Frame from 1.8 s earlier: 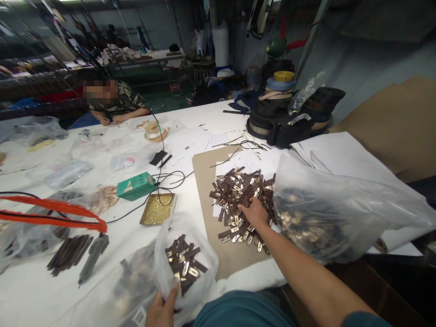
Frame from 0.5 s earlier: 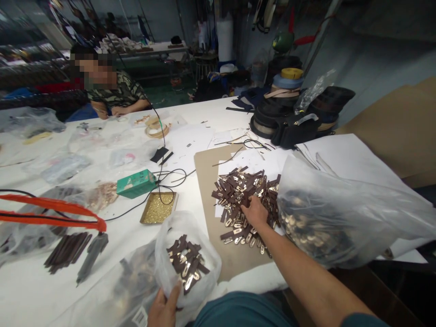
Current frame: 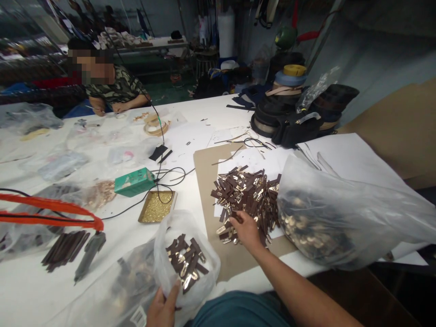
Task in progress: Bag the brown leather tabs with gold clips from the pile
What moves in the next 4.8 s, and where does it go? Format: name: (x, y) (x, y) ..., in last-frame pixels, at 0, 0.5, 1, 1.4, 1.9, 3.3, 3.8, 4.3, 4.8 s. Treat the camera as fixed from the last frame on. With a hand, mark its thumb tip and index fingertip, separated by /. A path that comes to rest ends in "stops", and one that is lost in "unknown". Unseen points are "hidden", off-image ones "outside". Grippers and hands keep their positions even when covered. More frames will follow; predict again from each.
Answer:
right hand: (231, 217)/(230, 216) (237, 204)/(245, 197) (245, 205)/(247, 197) (240, 207)/(246, 199) (244, 209)/(244, 204) (247, 205)/(246, 202) (250, 196)/(252, 195) (225, 227)/(227, 218) (236, 215)/(236, 210)

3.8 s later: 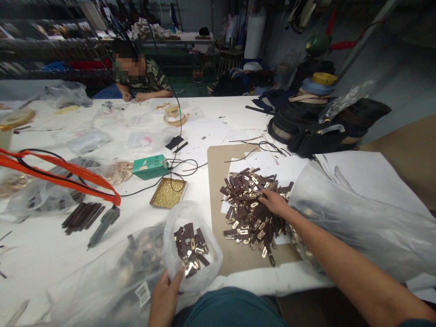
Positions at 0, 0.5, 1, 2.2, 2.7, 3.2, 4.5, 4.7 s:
brown leather tab with gold clip: hidden hidden (245, 210) (230, 224) hidden hidden hidden hidden
brown leather tab with gold clip: hidden hidden hidden hidden hidden hidden (261, 235) (219, 237)
right hand: (260, 198)/(262, 197) (232, 223)/(234, 215) (243, 213)/(244, 209) (231, 226)/(233, 228) (228, 238)/(227, 230) (243, 235)/(243, 233) (256, 235)/(256, 231) (222, 249)/(221, 240)

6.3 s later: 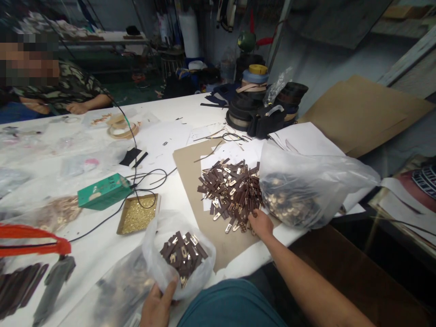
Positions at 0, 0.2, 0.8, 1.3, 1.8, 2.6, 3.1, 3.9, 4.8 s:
brown leather tab with gold clip: hidden hidden (257, 228) (232, 243) hidden hidden hidden hidden hidden
brown leather tab with gold clip: hidden hidden hidden hidden hidden hidden (243, 216) (226, 238) hidden
right hand: (252, 215)/(252, 216) (250, 217)/(248, 218) (253, 231)/(258, 223) (232, 237)/(229, 234) (245, 226)/(251, 215) (249, 233)/(247, 231) (236, 220)/(243, 211) (226, 238)/(223, 233) (240, 217)/(243, 216)

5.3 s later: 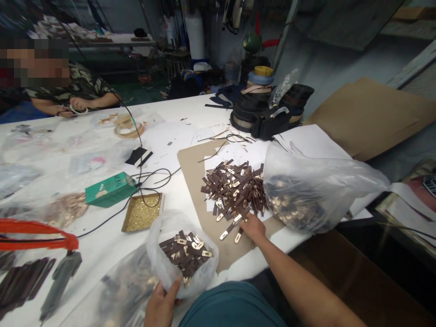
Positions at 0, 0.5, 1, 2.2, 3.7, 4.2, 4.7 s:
brown leather tab with gold clip: (227, 232) (227, 232) (227, 232) (225, 233) (204, 243) hidden hidden
right hand: (241, 222)/(244, 221) (246, 216)/(245, 212) (234, 220)/(241, 217) (234, 233)/(231, 231) (208, 247)/(202, 237) (214, 192)/(219, 179) (221, 198)/(218, 197)

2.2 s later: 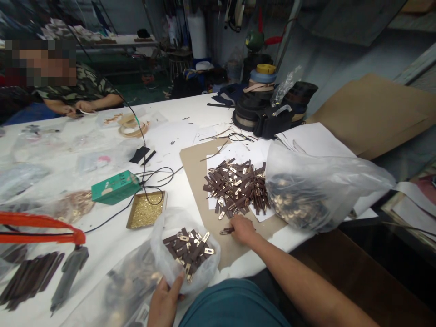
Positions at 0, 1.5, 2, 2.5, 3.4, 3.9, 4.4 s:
brown leather tab with gold clip: (227, 231) (206, 239) hidden hidden hidden hidden hidden
right hand: (236, 231)/(233, 229) (210, 243)/(204, 234) (216, 190)/(221, 177) (222, 196)/(220, 195) (210, 213)/(206, 211) (227, 191)/(228, 193) (213, 211)/(211, 201)

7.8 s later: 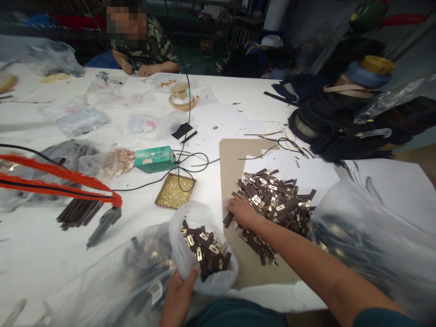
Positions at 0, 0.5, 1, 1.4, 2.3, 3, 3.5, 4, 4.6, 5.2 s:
brown leather tab with gold clip: (228, 218) (231, 206) hidden hidden hidden hidden hidden hidden hidden hidden
right hand: (234, 217)/(231, 212) (234, 210)/(233, 209) (244, 230)/(246, 219) (253, 220)/(251, 218) (257, 240)/(253, 239) (252, 233)/(254, 229) (253, 242)/(253, 238) (234, 229)/(240, 221) (246, 231)/(246, 225) (261, 218)/(262, 211)

